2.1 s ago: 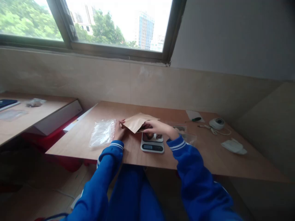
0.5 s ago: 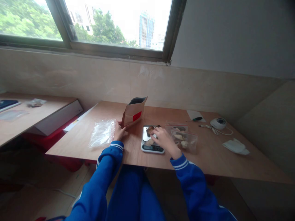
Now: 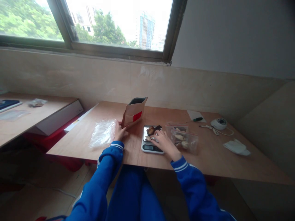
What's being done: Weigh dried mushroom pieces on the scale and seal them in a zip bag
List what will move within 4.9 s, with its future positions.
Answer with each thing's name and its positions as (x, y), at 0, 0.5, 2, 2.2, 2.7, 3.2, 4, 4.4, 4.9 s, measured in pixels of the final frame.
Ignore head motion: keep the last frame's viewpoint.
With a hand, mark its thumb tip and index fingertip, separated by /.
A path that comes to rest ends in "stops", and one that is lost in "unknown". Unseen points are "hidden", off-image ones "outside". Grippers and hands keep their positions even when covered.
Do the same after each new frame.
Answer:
clear zip bag: hidden hidden hidden hidden (101, 134) (102, 134) (109, 131) (143, 139) (142, 149)
left hand: (129, 125)/(123, 123) (128, 126)/(123, 123) (129, 125)/(123, 123) (129, 125)/(123, 123) (128, 125)/(124, 123) (122, 128)/(119, 123) (118, 141)/(115, 138) (144, 159)/(147, 151) (138, 149)/(137, 148)
right hand: (151, 139)/(151, 138) (154, 138)/(153, 137) (160, 126)/(160, 125) (160, 126)/(161, 127) (170, 128)/(167, 128) (183, 165)/(179, 163) (162, 159)/(157, 157) (151, 147)/(145, 146) (145, 147)/(145, 152)

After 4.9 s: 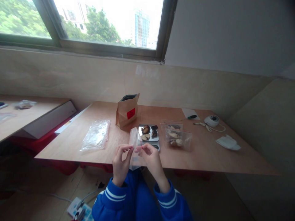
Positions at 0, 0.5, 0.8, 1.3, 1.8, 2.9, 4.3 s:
clear zip bag: (136, 149) (124, 144) (125, 144) (131, 145) (134, 143) (128, 144) hidden
dried mushroom pieces: (148, 132) (148, 132) (146, 130) (146, 128) (148, 125) (127, 145) hidden
left hand: (131, 149)/(131, 148) (117, 142)/(116, 141) (117, 142)/(116, 141) (124, 141)/(122, 141) (127, 137)/(126, 138) (117, 137)/(116, 138) unknown
right hand: (138, 146)/(139, 151) (141, 140)/(145, 125) (141, 138)/(141, 128) (144, 130)/(143, 128) (145, 123)/(146, 123) (144, 127)/(146, 121) (146, 132)/(146, 132)

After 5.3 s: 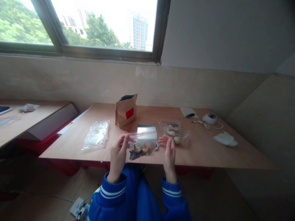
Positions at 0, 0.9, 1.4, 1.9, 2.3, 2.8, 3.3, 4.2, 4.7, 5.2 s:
clear zip bag: (143, 147) (151, 150) (150, 150) (150, 148) (147, 148) (148, 148) (148, 149) (148, 151) stops
dried mushroom pieces: (142, 151) (151, 152) (150, 152) (150, 150) (148, 151) (148, 150) (149, 151) stops
left hand: (128, 136)/(132, 140) (134, 143)/(136, 142) (132, 142)/(131, 142) (132, 141)/(133, 140) (132, 141)/(133, 142) (131, 142)/(130, 142) (133, 144)/(132, 142) (134, 145)/(134, 142) stops
right hand: (168, 138)/(163, 138) (167, 140)/(165, 139) (168, 141)/(167, 141) (167, 140)/(165, 140) (162, 141)/(160, 141) (164, 141)/(162, 141) (164, 141)/(162, 137) (158, 144)/(157, 144) stops

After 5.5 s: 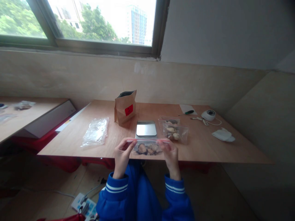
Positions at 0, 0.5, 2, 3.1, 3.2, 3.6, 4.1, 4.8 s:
left hand: (136, 142)/(135, 141) (137, 142)/(137, 141) (144, 141)/(143, 139) (148, 145)/(147, 140) (148, 144)/(147, 140) (145, 143)/(145, 142) stops
right hand: (158, 141)/(157, 142) (159, 142)/(157, 142) (151, 140)/(150, 136) (150, 142)/(148, 139) (150, 142)/(149, 140) (150, 141)/(151, 138) (150, 140)/(153, 137) (154, 140)/(154, 137)

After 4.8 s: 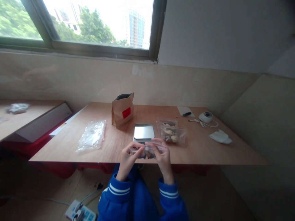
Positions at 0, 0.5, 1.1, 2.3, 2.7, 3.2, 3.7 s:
brown paper pouch with red label: (123, 110) (123, 110) (123, 110) (122, 110) (127, 116) (131, 120) (128, 119)
clear zip bag: (146, 151) (150, 153) (176, 144) (164, 120) stops
dried mushroom pieces: (146, 154) (150, 158) (174, 147) (164, 122) stops
left hand: (143, 147)/(143, 148) (139, 141)/(143, 143) (127, 134)/(131, 140) (120, 123)/(114, 120) (119, 125)/(116, 119) stops
right hand: (151, 144)/(152, 140) (167, 140)/(159, 137) (183, 139)/(192, 135) (135, 111)/(135, 104) (135, 114)/(131, 117) unknown

